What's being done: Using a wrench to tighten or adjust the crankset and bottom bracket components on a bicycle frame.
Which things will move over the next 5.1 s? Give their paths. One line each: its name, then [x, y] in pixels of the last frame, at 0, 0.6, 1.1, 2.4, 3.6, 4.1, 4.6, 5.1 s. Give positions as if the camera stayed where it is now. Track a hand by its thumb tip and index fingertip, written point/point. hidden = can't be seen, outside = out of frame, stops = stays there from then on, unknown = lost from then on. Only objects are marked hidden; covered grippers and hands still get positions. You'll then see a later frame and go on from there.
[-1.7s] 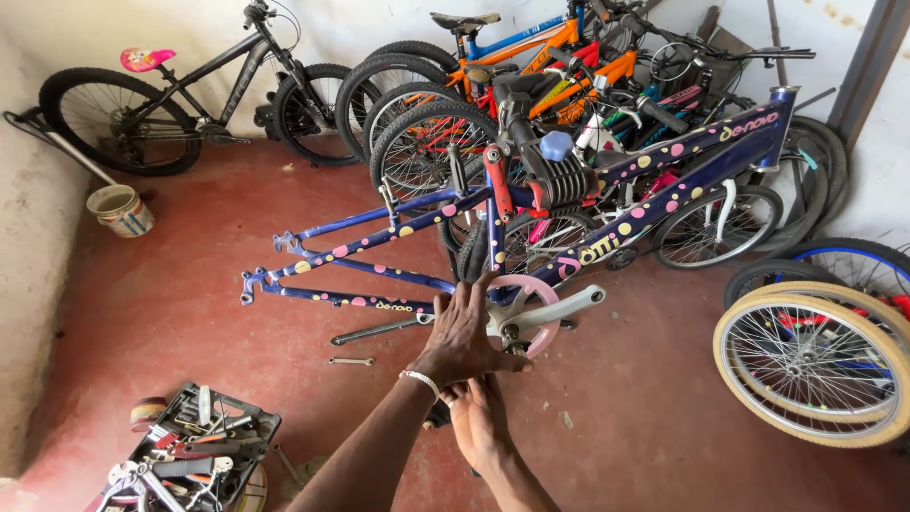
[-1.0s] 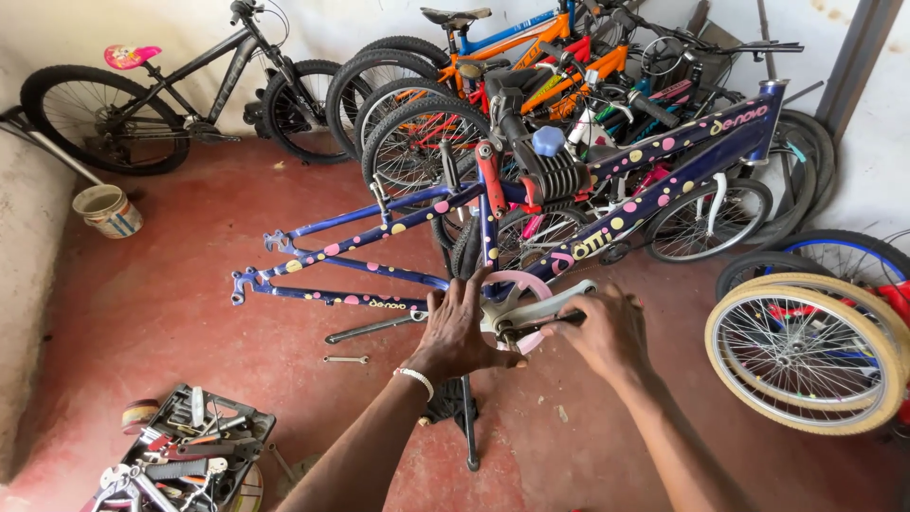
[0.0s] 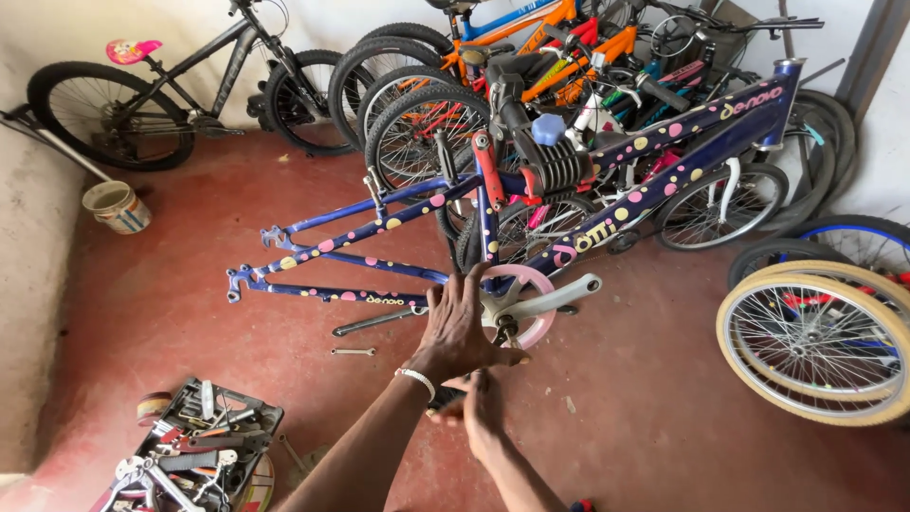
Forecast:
black-handled crank wrench: [491, 356] [500, 353] [542, 328] [478, 364] [526, 342] [543, 307] [488, 306] [495, 314]
left hand: [520, 364]/[486, 262] [523, 366]/[483, 262] [523, 363]/[488, 257] [526, 364]/[477, 264] [526, 362]/[488, 259] [531, 367]/[490, 263] [501, 337]/[480, 258] [503, 331]/[465, 265]
right hand: [477, 374]/[443, 384] [480, 372]/[472, 375] [541, 336]/[555, 323] [481, 379]/[463, 384] [536, 353]/[542, 369] [561, 313]/[584, 292] [483, 326]/[483, 291] [514, 316]/[499, 324]

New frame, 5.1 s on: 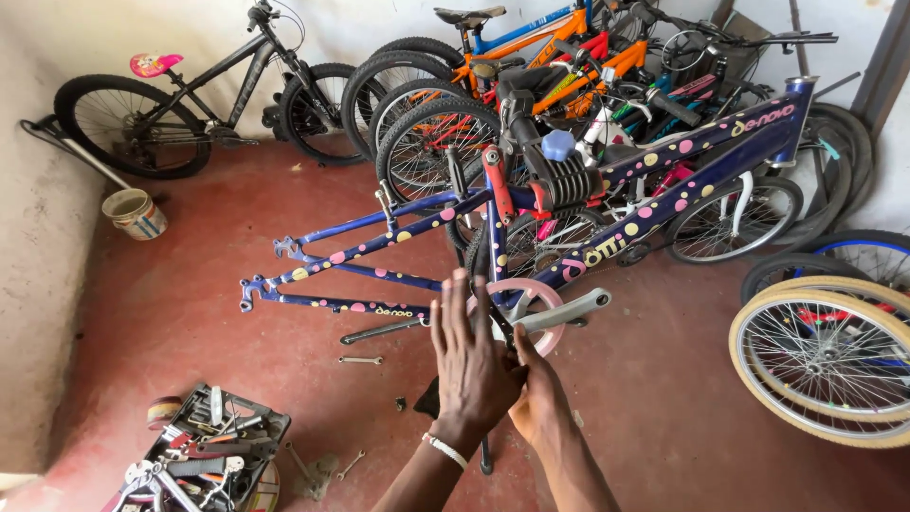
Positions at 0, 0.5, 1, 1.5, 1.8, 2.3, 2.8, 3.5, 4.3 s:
black-handled crank wrench: [503, 330] [522, 350] [525, 358] [516, 351] [514, 358] [501, 362] [514, 353] [500, 366] [503, 369]
left hand: [510, 348]/[474, 281] [542, 349]/[515, 343] [553, 379]/[513, 350] [545, 372]/[509, 346] [543, 380]/[508, 351] [517, 377]/[514, 386] [509, 373]/[514, 392] [502, 387]/[517, 394] [507, 392]/[516, 399]
right hand: [522, 332]/[506, 340] [567, 361]/[538, 380] [541, 389]/[524, 397] [509, 393]/[501, 388] [505, 386]/[502, 371] [507, 382]/[505, 397] [529, 354]/[541, 346] [502, 392]/[499, 397] [507, 391]/[498, 403]

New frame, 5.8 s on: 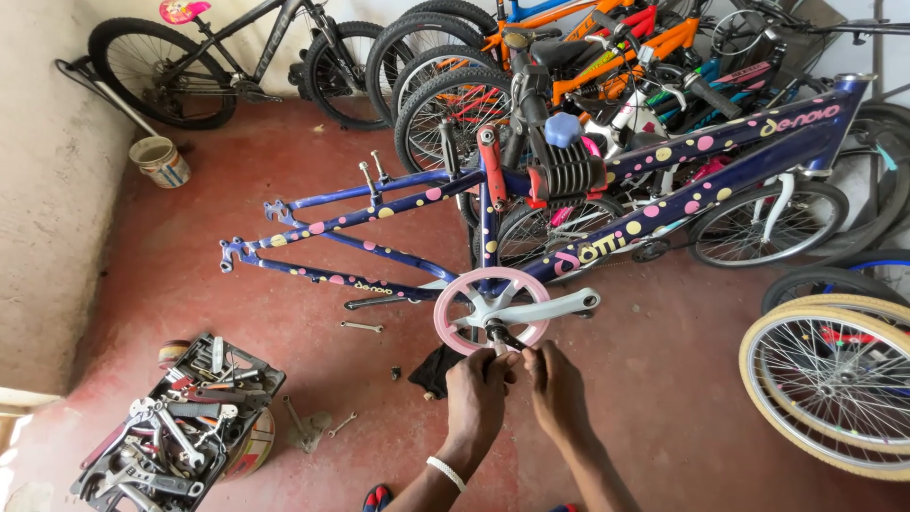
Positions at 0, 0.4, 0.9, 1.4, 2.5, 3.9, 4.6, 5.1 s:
black-handled crank wrench: [509, 341] [496, 341] [496, 346] [528, 348] [498, 346] [495, 339] [477, 347] [478, 343]
left hand: [513, 355]/[513, 376] [513, 363]/[515, 374] [517, 368]/[486, 350] [519, 369]/[453, 319] [520, 372]/[499, 336] [521, 362]/[495, 331] [522, 353]/[513, 359] [511, 353]/[496, 346]
right hand: [529, 355]/[531, 365] [498, 400]/[491, 412] [469, 410]/[458, 417] [550, 362]/[555, 353] [483, 385]/[475, 386] [488, 390]/[482, 392] unknown

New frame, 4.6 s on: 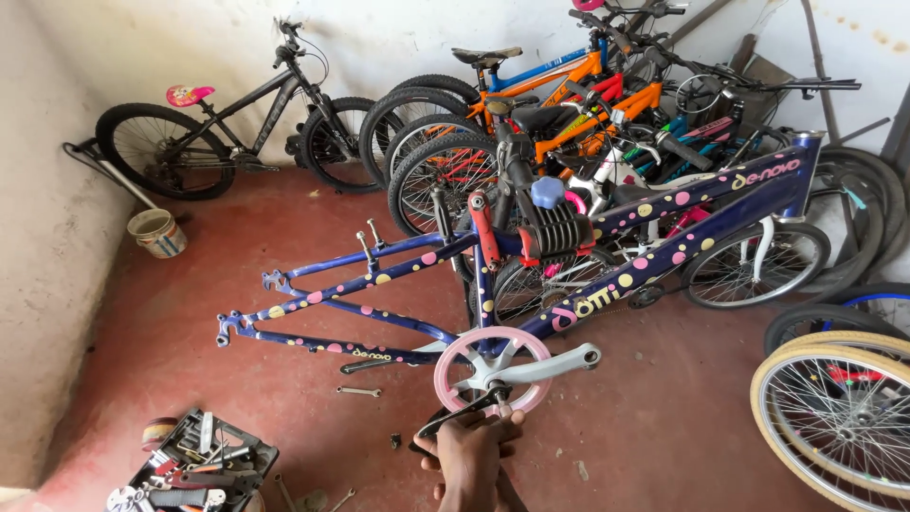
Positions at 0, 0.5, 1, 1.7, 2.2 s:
black-handled crank wrench: [466, 411] [467, 406] [458, 402] [455, 399] [480, 360]
left hand: [511, 415]/[503, 422] [501, 414]/[487, 408] [499, 416]/[478, 397] [506, 415]/[489, 415] [516, 425]/[484, 362]

